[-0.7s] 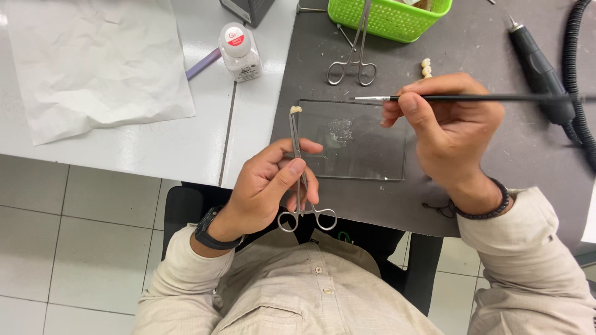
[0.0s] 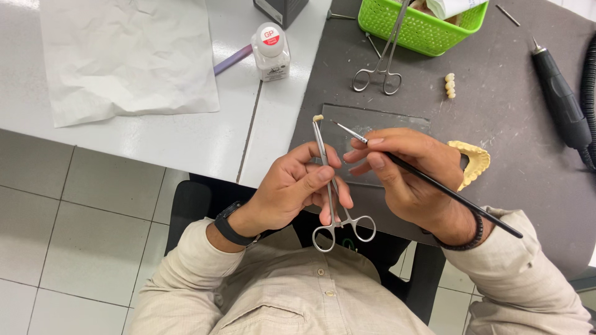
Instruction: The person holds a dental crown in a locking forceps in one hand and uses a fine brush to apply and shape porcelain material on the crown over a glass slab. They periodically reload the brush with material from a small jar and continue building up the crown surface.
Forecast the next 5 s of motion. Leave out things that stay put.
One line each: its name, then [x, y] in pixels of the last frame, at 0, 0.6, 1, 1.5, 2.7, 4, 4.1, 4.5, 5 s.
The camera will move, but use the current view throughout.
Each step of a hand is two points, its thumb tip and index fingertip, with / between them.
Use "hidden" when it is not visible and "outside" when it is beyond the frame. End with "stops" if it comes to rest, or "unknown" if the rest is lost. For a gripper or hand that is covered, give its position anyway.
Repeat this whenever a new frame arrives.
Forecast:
steel locking forceps with dental crown: [324, 162] [334, 174] [333, 175] [332, 174] [341, 194] [329, 261] [318, 244] [279, 154] [290, 156]
fine black-handled brush: [426, 178] [422, 190] [423, 195] [420, 194] [533, 259] [539, 264] [534, 240] [498, 229] [497, 230]
left hand: [323, 168]/[337, 164] [337, 183]/[349, 179] [336, 184]/[347, 182] [335, 184]/[347, 182] [340, 199]/[354, 200] [332, 274]/[351, 253] [321, 257]/[338, 233] [281, 163]/[297, 138] [292, 164]/[309, 152]
right hand: [375, 157]/[376, 142] [373, 162]/[380, 151] [371, 164]/[376, 155] [365, 167]/[372, 156] [476, 212]/[480, 200] [548, 233]/[545, 223] [549, 215]/[546, 201] [504, 200]/[501, 194] [499, 204]/[504, 197]

